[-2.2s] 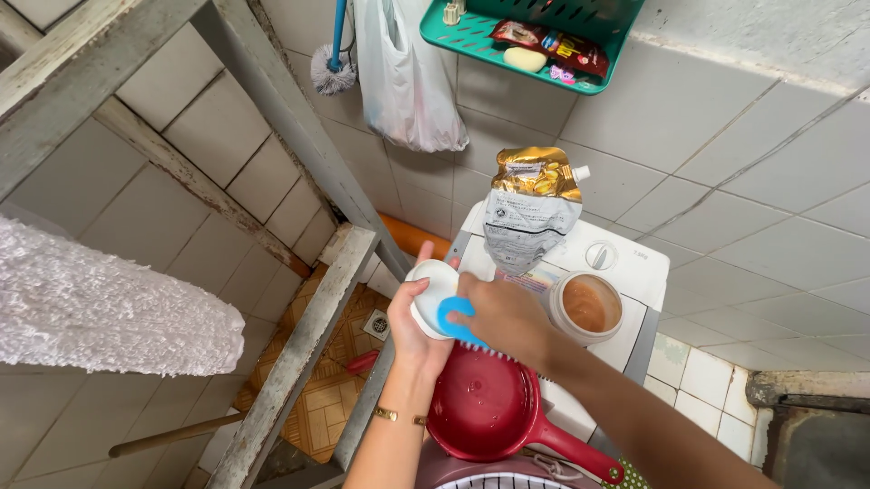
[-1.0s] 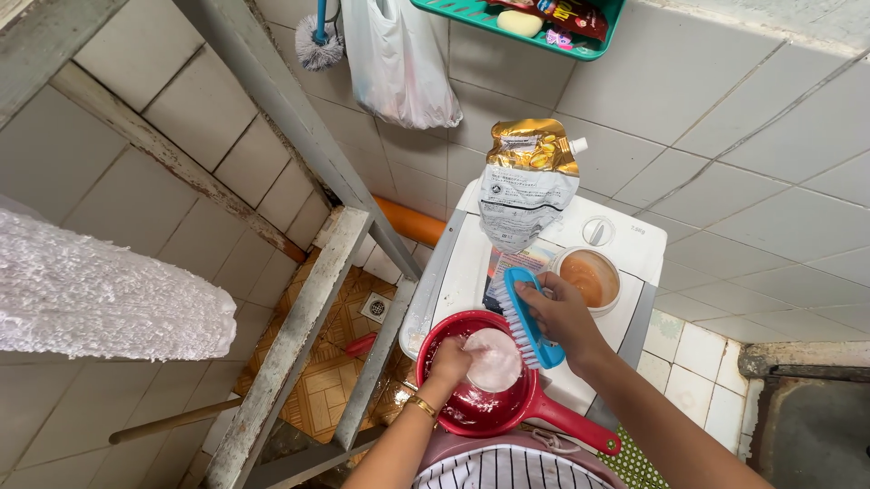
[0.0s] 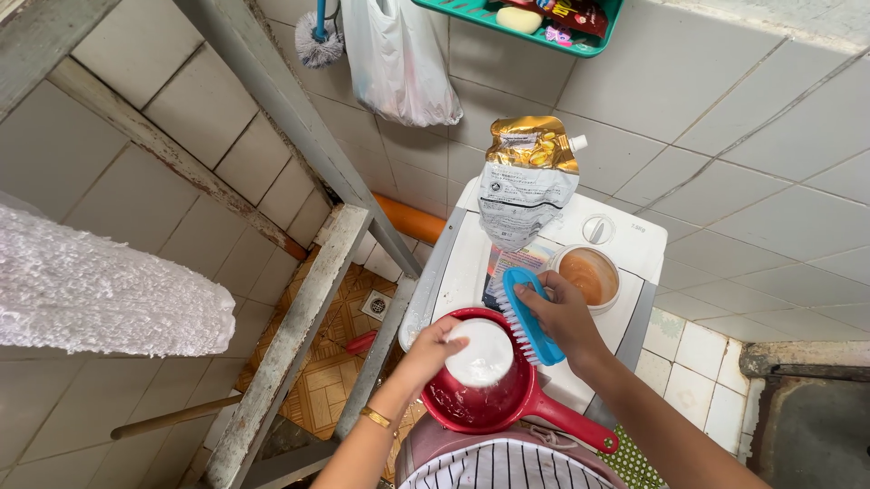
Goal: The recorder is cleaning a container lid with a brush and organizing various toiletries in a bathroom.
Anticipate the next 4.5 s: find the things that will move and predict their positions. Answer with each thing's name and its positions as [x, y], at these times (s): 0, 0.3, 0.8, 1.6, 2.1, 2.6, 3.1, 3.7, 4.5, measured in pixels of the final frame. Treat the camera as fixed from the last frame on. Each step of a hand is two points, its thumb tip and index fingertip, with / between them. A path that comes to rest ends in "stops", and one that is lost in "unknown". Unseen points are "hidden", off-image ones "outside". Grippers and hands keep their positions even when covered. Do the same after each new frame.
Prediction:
white round lid: [478, 352] [462, 326] [453, 319] [453, 283] [447, 284] [431, 263] [433, 273] [436, 265] [435, 250]
blue scrub brush: [529, 316] [520, 308] [490, 304] [441, 305] [464, 255] [436, 301] [431, 244] [448, 277] [466, 275]
left hand: [469, 339]/[474, 333] [452, 308]/[455, 302] [420, 280]/[464, 272] [421, 262]/[438, 263] [409, 251]/[446, 252] [375, 232]/[436, 236] [388, 236]/[431, 233] [400, 242]/[434, 241] [410, 224]/[440, 225]
right hand: [518, 287]/[524, 293] [510, 299]/[520, 294] [468, 331]/[485, 298] [451, 318]/[443, 288] [471, 272]/[454, 247] [446, 309]/[420, 279] [445, 267]/[430, 233] [466, 303]/[441, 278] [480, 274]/[470, 255]

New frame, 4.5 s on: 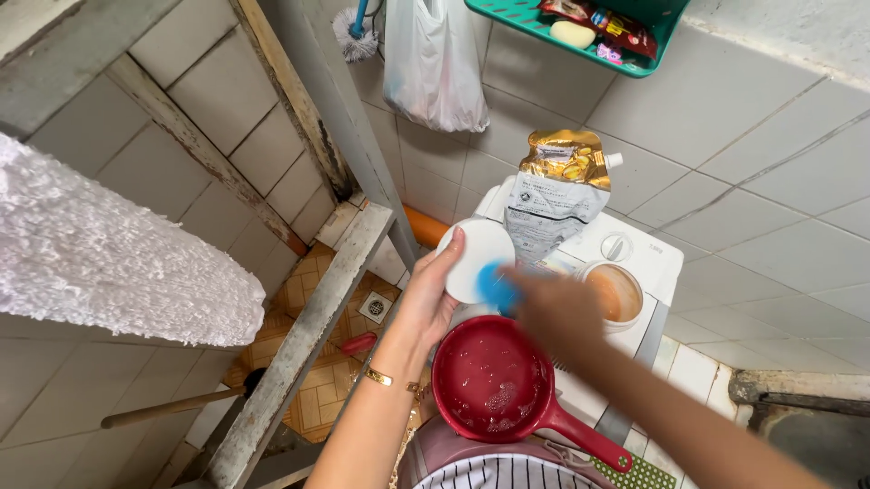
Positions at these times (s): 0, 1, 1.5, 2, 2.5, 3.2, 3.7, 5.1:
white round lid: [476, 261] [473, 289] [498, 357] [500, 372] [485, 377] [476, 374] [490, 362] [484, 360]
blue scrub brush: [503, 288] [539, 276] [609, 346] [594, 373] [536, 372] [521, 388] [521, 339] [521, 339]
left hand: [455, 232]/[480, 236] [472, 306]/[474, 264] [507, 354]/[499, 341] [490, 345]/[485, 348] [478, 344]/[473, 345] [483, 347]/[464, 341] [497, 358]/[477, 339] [482, 373]/[471, 350]
right hand: [516, 288]/[508, 268] [512, 279]/[525, 262] [558, 309]/[566, 312] [532, 333]/[539, 337] [498, 384]/[504, 370] [488, 371]/[487, 364] [498, 354]/[504, 350] [497, 387]/[489, 337]

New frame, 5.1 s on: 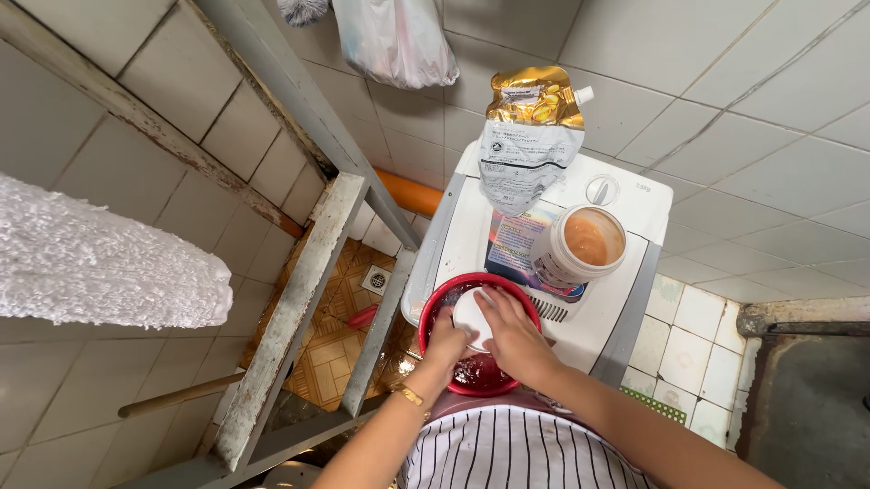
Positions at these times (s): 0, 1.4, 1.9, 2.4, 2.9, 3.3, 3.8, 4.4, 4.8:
white round lid: [474, 318] [433, 288] [444, 231] [575, 242] [583, 232] [582, 233] [581, 235] [582, 234] [589, 239]
left hand: [474, 331]/[463, 310] [416, 249]/[437, 255] [396, 237]/[415, 236] [560, 281]/[549, 217] [595, 290]/[564, 207] [601, 285]/[565, 208] stops
right hand: [487, 342]/[475, 295] [446, 331]/[419, 241] [442, 273]/[443, 193] [592, 284]/[566, 210] [578, 271]/[577, 193] [561, 261]/[597, 206] [585, 280]/[572, 207] [565, 260]/[598, 208] [576, 239]/[596, 210]

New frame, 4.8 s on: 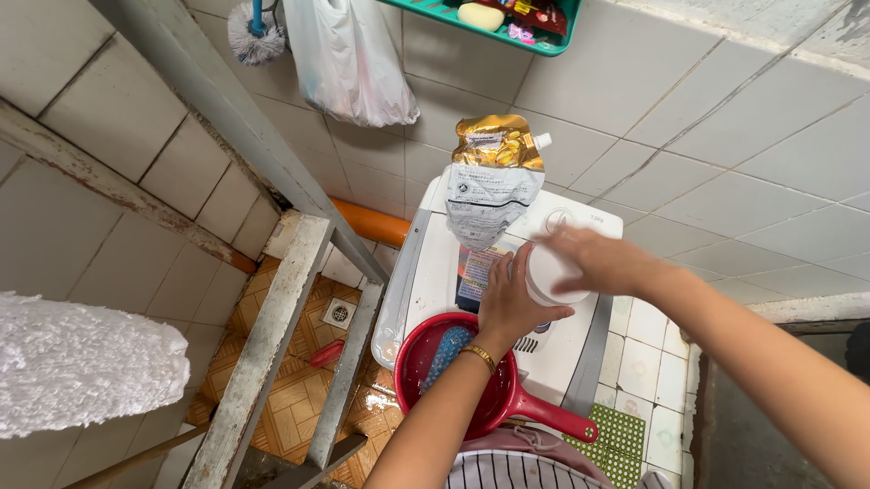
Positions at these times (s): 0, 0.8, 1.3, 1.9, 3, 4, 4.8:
right hand: [545, 275]/[560, 244] [555, 316]/[529, 248] [561, 316]/[525, 250] [558, 263]/[589, 244] [568, 308]/[527, 239] [563, 295]/[547, 245] [549, 305]/[551, 236]

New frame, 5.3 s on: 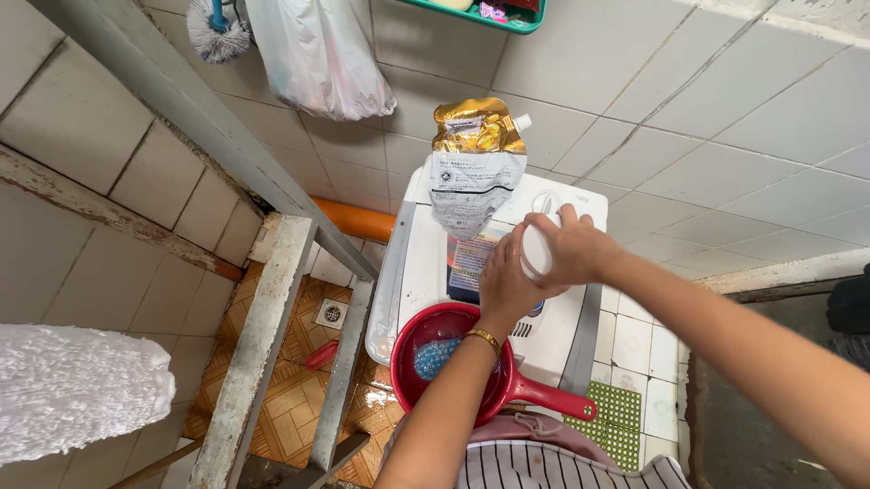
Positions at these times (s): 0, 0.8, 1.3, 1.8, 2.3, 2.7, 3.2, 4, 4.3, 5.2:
left hand: [567, 290]/[521, 224] [557, 279]/[524, 221] [549, 236]/[539, 221] [542, 297]/[530, 225] [559, 299]/[530, 222] [556, 304]/[529, 228] [558, 297]/[526, 224] [557, 296]/[531, 225] [553, 301]/[537, 220] [553, 303]/[541, 229]
right hand: [542, 283]/[530, 217] [533, 253]/[553, 208] [558, 237]/[554, 216] [574, 292]/[526, 243] [521, 262]/[560, 217] [556, 295]/[519, 264] [530, 270]/[530, 230] [538, 274]/[552, 218] [553, 289]/[522, 244] [529, 277]/[541, 231]

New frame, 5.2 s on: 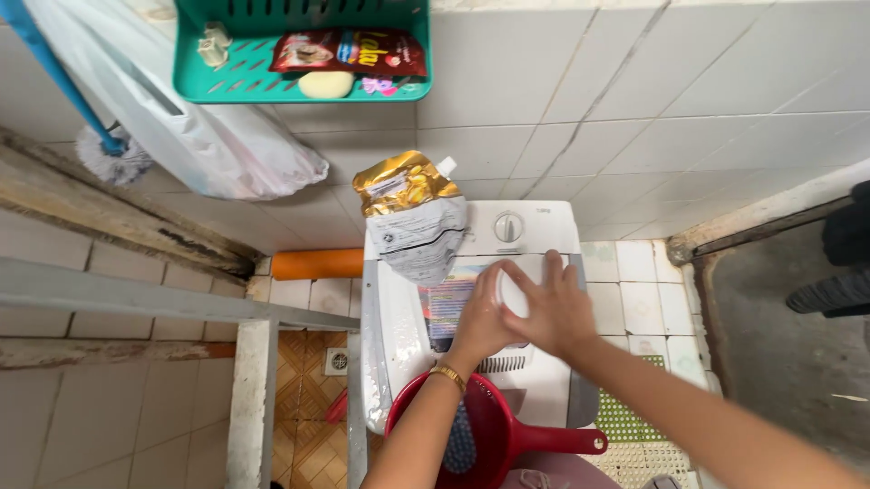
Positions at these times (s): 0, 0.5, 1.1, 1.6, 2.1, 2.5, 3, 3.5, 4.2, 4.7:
white round lid: [518, 289] [545, 292] [545, 292] [545, 292] [545, 292] [545, 292] [545, 292] [545, 292] [545, 292] hidden
blue scrub brush: [459, 435] [459, 435] [452, 437] outside outside outside outside outside [556, 467] hidden
red water dipper: [450, 431] [450, 431] [463, 428] [455, 456] outside outside outside outside outside outside
white plastic jar: [511, 302] [527, 296] [527, 296] [527, 296] [527, 296] [527, 296] [527, 296] [527, 296] [527, 296] hidden
left hand: [535, 335]/[503, 259] [475, 345]/[455, 301] [410, 431]/[406, 397] outside/[441, 478] outside outside outside outside outside outside
right hand: [503, 316]/[504, 262] [495, 341]/[489, 316] [445, 409]/[449, 390] [448, 463]/[442, 437] outside outside outside [503, 423]/[513, 408] [513, 379]/[498, 356] outside

